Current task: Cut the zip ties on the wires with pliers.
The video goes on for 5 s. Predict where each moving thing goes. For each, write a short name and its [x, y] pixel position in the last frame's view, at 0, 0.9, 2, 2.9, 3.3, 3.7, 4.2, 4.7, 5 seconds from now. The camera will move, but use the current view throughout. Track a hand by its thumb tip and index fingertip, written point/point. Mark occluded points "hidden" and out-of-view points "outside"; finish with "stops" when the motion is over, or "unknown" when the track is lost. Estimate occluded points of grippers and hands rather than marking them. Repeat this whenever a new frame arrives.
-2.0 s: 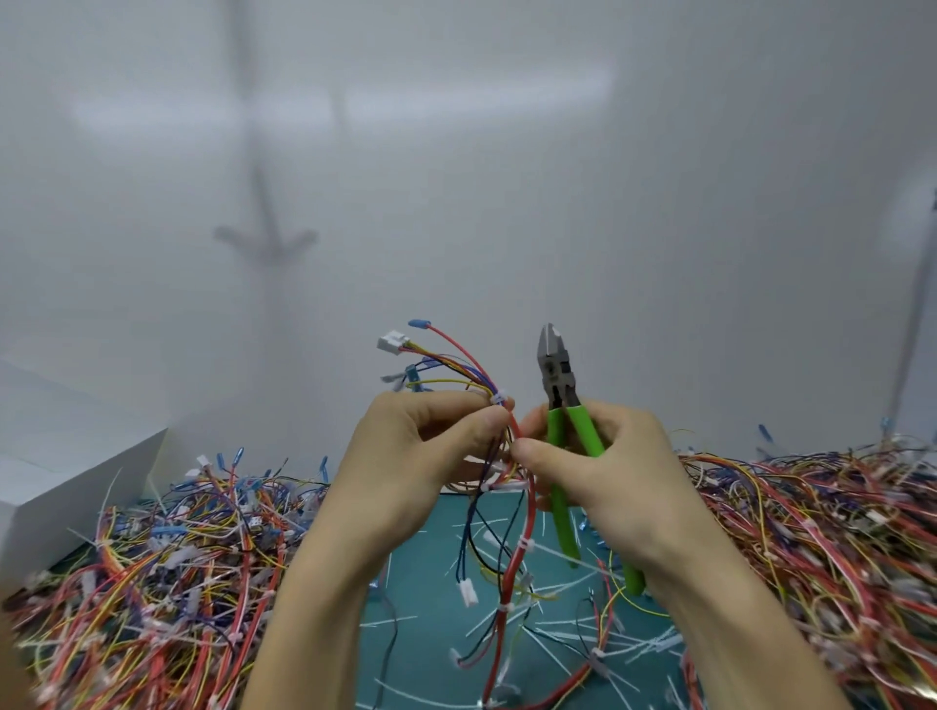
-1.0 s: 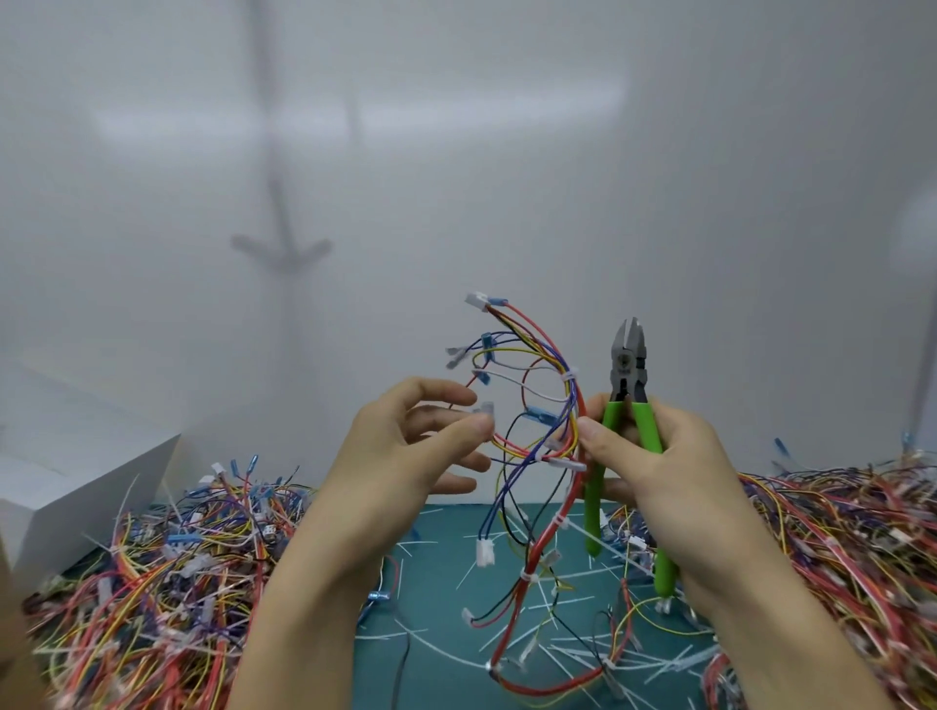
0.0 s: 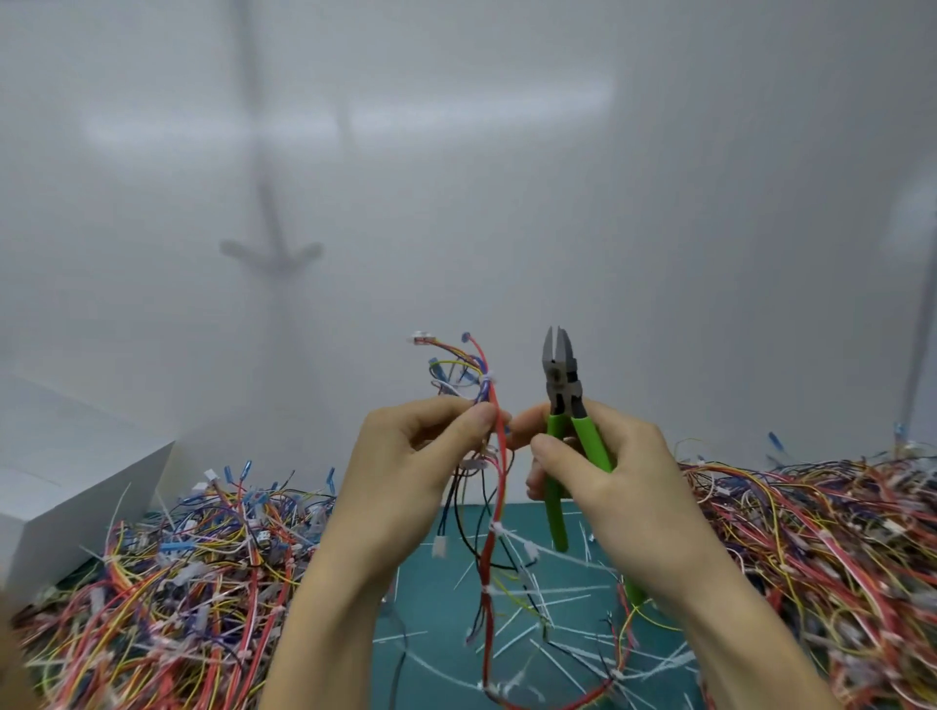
green-handled cutting pliers: [570, 420] [587, 428] [569, 426] [635, 406] [621, 411] [593, 421] [602, 419] [539, 467] [539, 471]
multicolored wire harness: [499, 476] [436, 477] [514, 474] [566, 462] [557, 464] [528, 471] [494, 472] [477, 474] [478, 474]
left hand: [497, 408]/[517, 412] [432, 403]/[456, 398] [492, 430]/[508, 348] [398, 423]/[431, 419] [494, 408]/[487, 413] [544, 446]/[489, 404] [510, 447]/[457, 386] [466, 421]/[426, 394] [472, 414]/[425, 394]
right hand: [532, 436]/[515, 440] [549, 441]/[541, 446] [499, 450]/[516, 449] [577, 422]/[577, 424] [564, 427]/[558, 426] [530, 438]/[534, 434] [564, 401]/[540, 427] [505, 449]/[530, 503] [501, 456]/[528, 495]

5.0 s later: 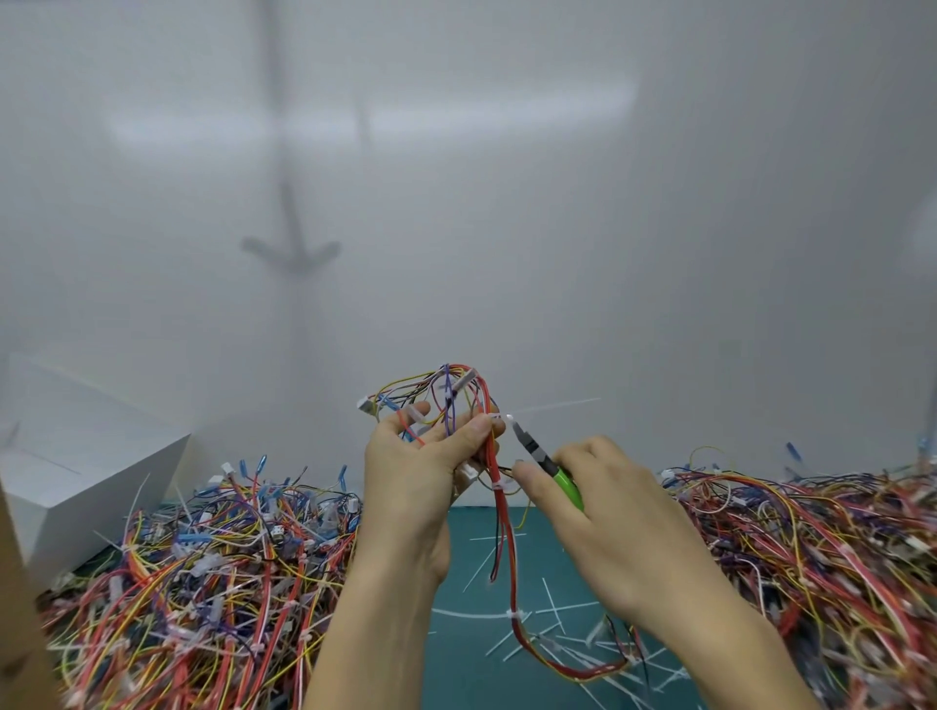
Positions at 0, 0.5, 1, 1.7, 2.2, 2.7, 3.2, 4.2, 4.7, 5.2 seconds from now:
green-handled cutting pliers: [558, 474] [561, 470] [561, 469] [562, 470] [560, 471] [561, 471] [563, 471] [720, 383] [577, 446] [606, 430]
multicolored wire harness: [495, 476] [507, 471] [507, 468] [505, 468] [503, 470] [504, 470] [505, 471] [464, 475] [529, 456] [557, 440]
left hand: [490, 415]/[443, 394] [504, 407]/[443, 385] [501, 405]/[441, 380] [503, 405]/[443, 375] [503, 406]/[438, 372] [505, 405]/[439, 371] [505, 405]/[442, 372] [430, 417]/[408, 396] [479, 414]/[486, 408] [452, 421]/[391, 425]
right hand: [521, 458]/[545, 498] [527, 452]/[558, 503] [518, 442]/[550, 510] [520, 442]/[549, 514] [519, 442]/[545, 518] [519, 442]/[546, 518] [520, 441]/[546, 519] [643, 359]/[642, 385] [525, 448]/[540, 478] [552, 430]/[560, 438]

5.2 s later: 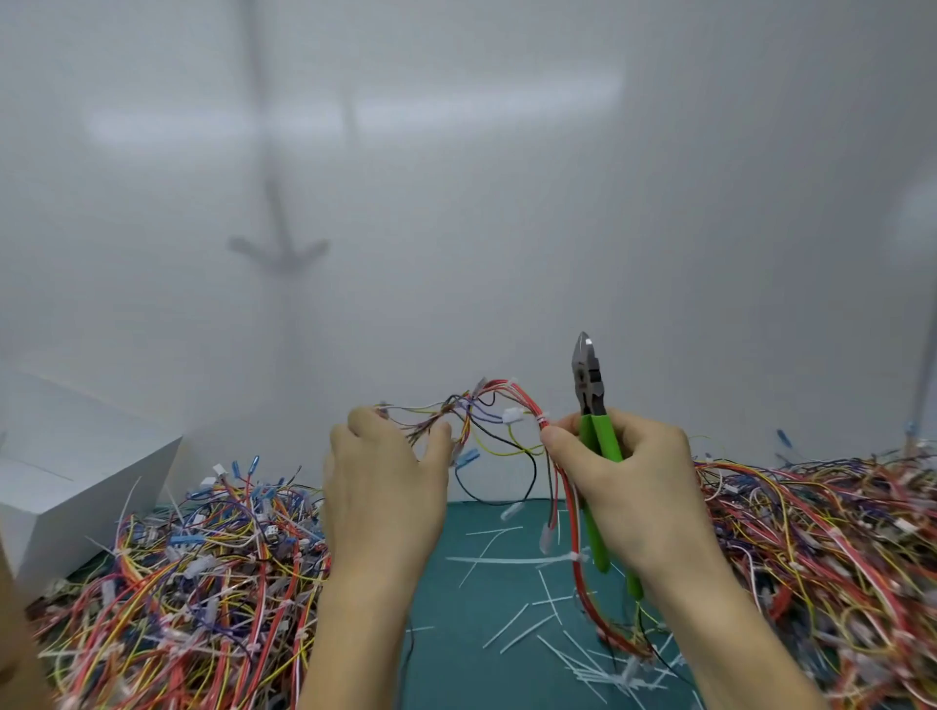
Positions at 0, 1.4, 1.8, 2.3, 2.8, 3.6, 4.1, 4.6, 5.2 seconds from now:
green-handled cutting pliers: [596, 420] [529, 440] [525, 425] [525, 424] [525, 426] [522, 429] [520, 430] [550, 466] [556, 450]
multicolored wire harness: [548, 432] [498, 456] [507, 457] [509, 456] [506, 458] [502, 464] [501, 463] [493, 463] [488, 462]
left hand: [443, 416]/[382, 422] [480, 398]/[495, 396] [497, 401]/[515, 389] [500, 400]/[517, 397] [502, 403]/[519, 401] [500, 408]/[519, 401] [497, 409]/[513, 396] [487, 405]/[505, 393] [479, 407]/[497, 398]
right hand: [542, 422]/[550, 430] [527, 438]/[532, 496] [528, 426]/[527, 492] [526, 429]/[543, 493] [528, 430]/[539, 502] [525, 434]/[540, 508] [524, 430]/[528, 514] [532, 411]/[513, 471] [499, 439]/[520, 387]

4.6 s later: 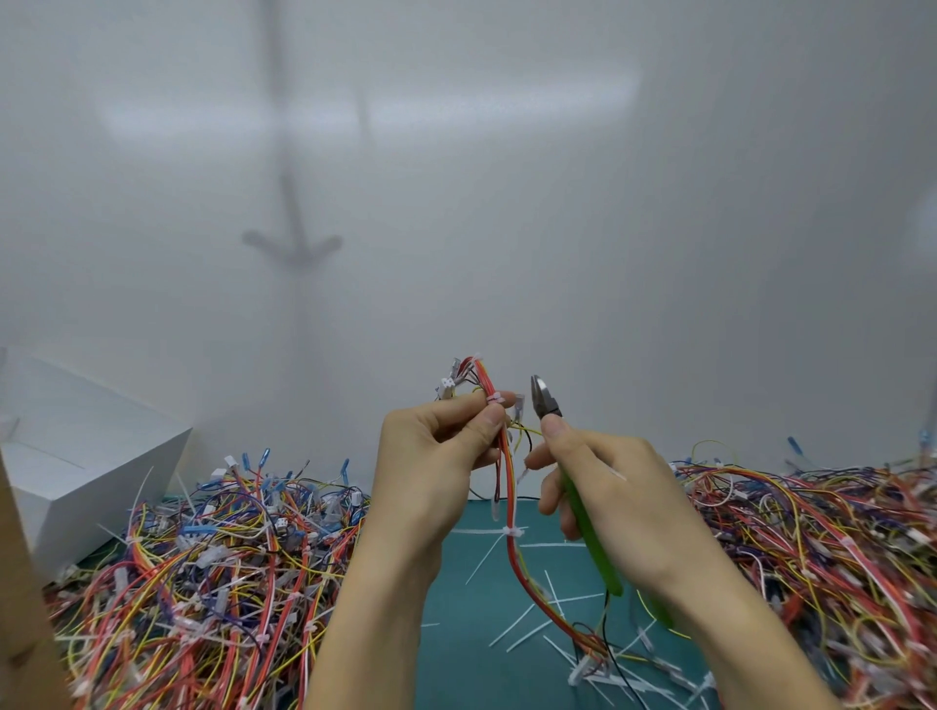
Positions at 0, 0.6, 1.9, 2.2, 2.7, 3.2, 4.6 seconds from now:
green-handled cutting pliers: [565, 466] [573, 450] [577, 439] [598, 425] [539, 495] [541, 506] [549, 503]
multicolored wire harness: [508, 461] [503, 461] [530, 438] [522, 448] [484, 420] [490, 415] [494, 417]
left hand: [503, 403]/[522, 391] [494, 405]/[513, 396] [537, 428]/[537, 392] [509, 414]/[488, 369] [466, 395]/[445, 370] [468, 388]/[438, 345] [483, 398]/[457, 354]
right hand: [549, 410]/[527, 470] [516, 437]/[538, 386] [525, 449]/[533, 442] [553, 407]/[555, 427] [512, 463]/[512, 519] [520, 466]/[514, 532] [524, 463]/[521, 529]

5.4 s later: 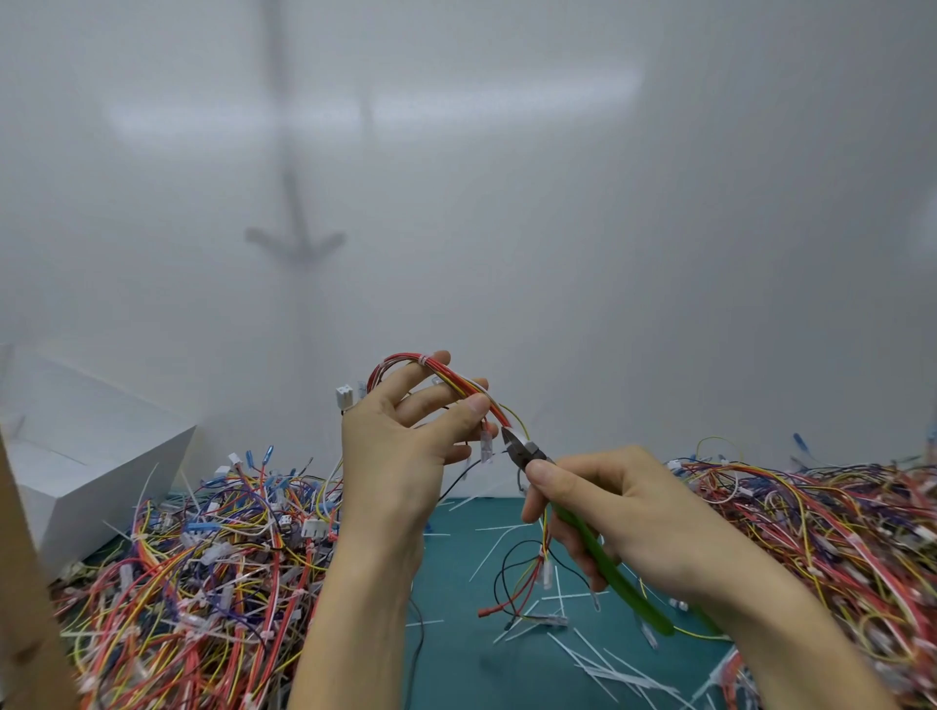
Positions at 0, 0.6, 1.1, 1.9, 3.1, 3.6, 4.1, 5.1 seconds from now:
green-handled cutting pliers: [553, 501] [554, 500] [537, 459] [568, 482] [558, 490] [560, 483] [584, 452] [606, 434]
multicolored wire harness: [498, 414] [500, 415] [502, 417] [500, 421] [497, 427] [493, 416] [513, 443] [550, 476]
left hand: [485, 396]/[458, 350] [486, 396]/[461, 354] [485, 394]/[462, 357] [480, 398]/[451, 375] [477, 406]/[453, 392] [463, 396]/[444, 387] [489, 410]/[478, 384] [568, 491]/[537, 453]
right hand: [530, 464]/[527, 525] [523, 463]/[530, 523] [528, 470]/[538, 514] [522, 476]/[539, 496] [512, 484]/[535, 504] [509, 489]/[540, 490] [535, 462]/[532, 459] [552, 432]/[551, 448]

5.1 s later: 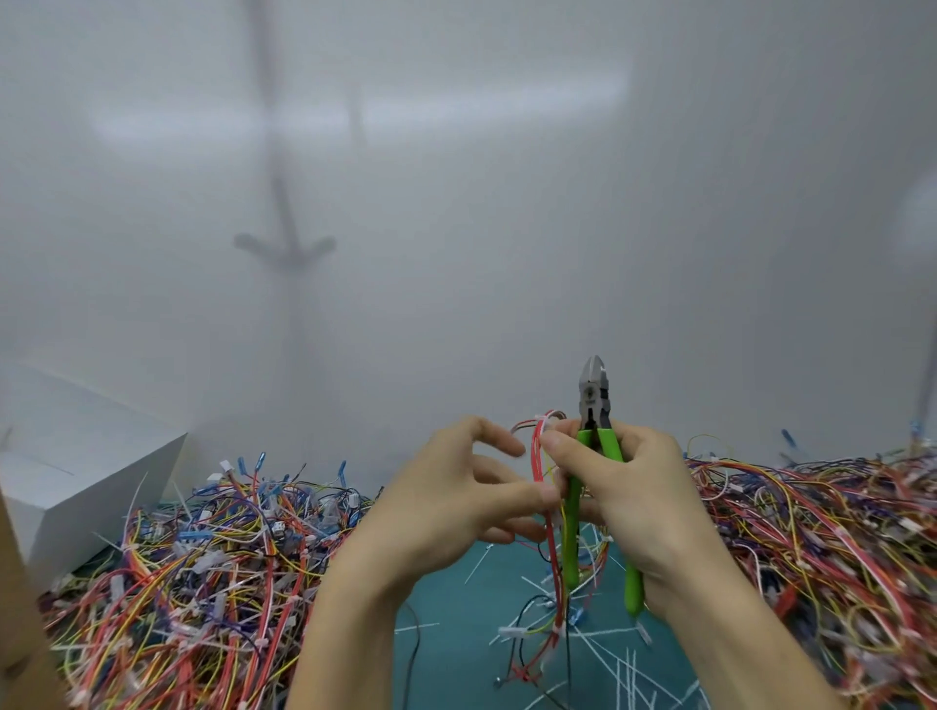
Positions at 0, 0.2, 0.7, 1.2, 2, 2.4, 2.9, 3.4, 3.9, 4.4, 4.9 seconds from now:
green-handled cutting pliers: [596, 433] [596, 434] [572, 452] [563, 483] [570, 449] [588, 443] [569, 507] [549, 492] [549, 488] [550, 484] [554, 481]
multicolored wire harness: [542, 476] [536, 482] [493, 459] [452, 442] [504, 467] [490, 462] [480, 456] [485, 451] [488, 452] [492, 454] [495, 454]
left hand: [559, 490]/[528, 454] [554, 509]/[543, 505] [489, 427]/[498, 431] [445, 398]/[460, 399] [516, 426]/[534, 426] [507, 436]/[521, 427] [475, 412]/[491, 394] [488, 414]/[496, 391] [483, 412]/[499, 389] [483, 415]/[501, 392] [488, 419]/[506, 397]
right hand: [543, 433]/[542, 448] [545, 432]/[539, 428] [520, 467]/[519, 465] [513, 467]/[531, 518] [504, 464]/[519, 459] [523, 441]/[539, 456] [522, 500]/[548, 544] [491, 496]/[522, 520] [492, 470]/[537, 514] [497, 462]/[529, 507] [501, 459]/[530, 511]

